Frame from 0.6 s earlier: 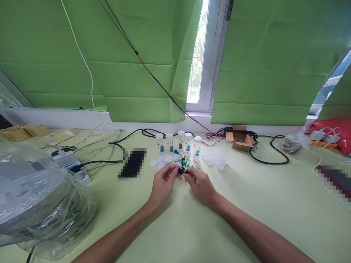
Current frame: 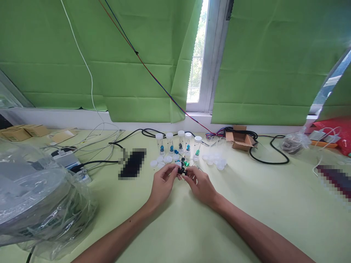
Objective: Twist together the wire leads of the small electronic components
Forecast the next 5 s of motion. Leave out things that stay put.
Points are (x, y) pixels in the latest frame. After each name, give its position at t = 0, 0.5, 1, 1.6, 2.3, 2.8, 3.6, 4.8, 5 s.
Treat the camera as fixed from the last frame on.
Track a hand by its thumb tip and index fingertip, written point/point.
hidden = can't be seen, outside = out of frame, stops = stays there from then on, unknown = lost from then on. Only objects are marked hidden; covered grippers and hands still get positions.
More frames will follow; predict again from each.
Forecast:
right hand: (186, 177)/(184, 173) (184, 177)/(184, 172) (186, 174)/(185, 179) (187, 175)/(185, 181) (187, 174)/(185, 180) (186, 176)/(185, 178) (187, 174)/(186, 181) (186, 175)/(184, 179) (184, 178)/(184, 172)

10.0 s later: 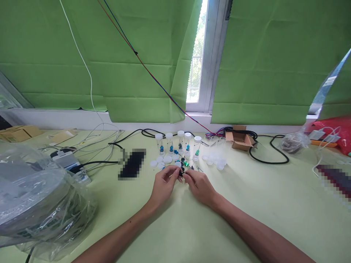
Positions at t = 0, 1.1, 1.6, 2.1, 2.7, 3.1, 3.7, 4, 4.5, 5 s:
right hand: (186, 175)/(186, 183) (186, 175)/(186, 182) (186, 177)/(184, 179) (184, 178)/(183, 177) (184, 178)/(184, 180) (183, 179)/(184, 175) (183, 179)/(184, 174) (186, 175)/(186, 183) (185, 177)/(185, 182) (183, 178)/(183, 176)

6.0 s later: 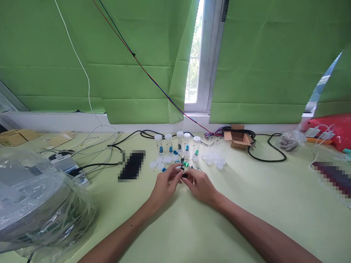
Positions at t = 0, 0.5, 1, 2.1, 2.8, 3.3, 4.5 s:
bunch of black components with wire leads: (183, 175) (178, 172) (175, 176) (175, 180) (173, 179) (169, 178) (184, 167)
clear plastic vial: hidden hidden hidden (209, 155) (184, 178) (181, 181) (189, 187)
left hand: (183, 173)/(184, 166) (173, 163)/(174, 167) (174, 168)/(176, 171) (179, 167)/(178, 176) (176, 165)/(175, 175) (175, 165)/(171, 170) (188, 150)/(191, 149)
right hand: (184, 179)/(183, 178) (187, 174)/(184, 175) (195, 162)/(194, 160) (207, 152)/(211, 154) (190, 172)/(191, 168) (187, 174)/(189, 160) (184, 178)/(188, 162)

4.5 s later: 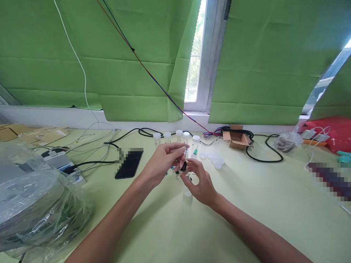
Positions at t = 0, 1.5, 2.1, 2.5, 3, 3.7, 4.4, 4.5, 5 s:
bunch of black components with wire leads: (183, 166) (186, 170) (186, 171) (186, 171) (185, 171) (185, 171) (185, 176) (185, 177) (186, 174)
left hand: (188, 149)/(191, 148) (193, 157)/(191, 162) (190, 157)/(190, 162) (189, 158)/(189, 162) (187, 157)/(188, 163) (188, 156)/(188, 162) (189, 160)/(189, 166) (189, 160)/(189, 167) (188, 158)/(189, 161)

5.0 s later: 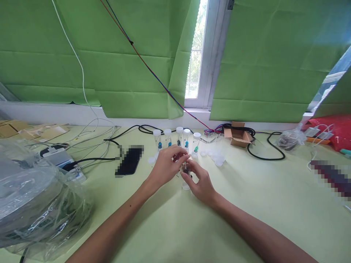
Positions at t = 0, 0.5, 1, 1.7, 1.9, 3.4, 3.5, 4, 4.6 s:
bunch of black components with wire leads: (186, 172) (188, 176) (189, 178) (189, 181) (189, 181) (190, 180) (190, 179) hidden hidden
clear plastic vial: (186, 182) (190, 187) (191, 188) (191, 190) (191, 189) (191, 186) (190, 184) (190, 182) hidden
left hand: (188, 155)/(189, 158) (190, 158)/(190, 152) (190, 159)/(189, 154) (189, 160)/(191, 158) (188, 160)/(192, 161) (187, 159)/(192, 156) (187, 160)/(190, 153) (190, 166)/(190, 159) (182, 160)/(179, 155)
right hand: (184, 174)/(183, 161) (188, 169)/(184, 164) (188, 169)/(183, 165) (188, 169)/(183, 166) (188, 168)/(183, 165) (188, 167)/(185, 160) (188, 166)/(187, 159) (186, 169)/(186, 160) (193, 167)/(190, 168)

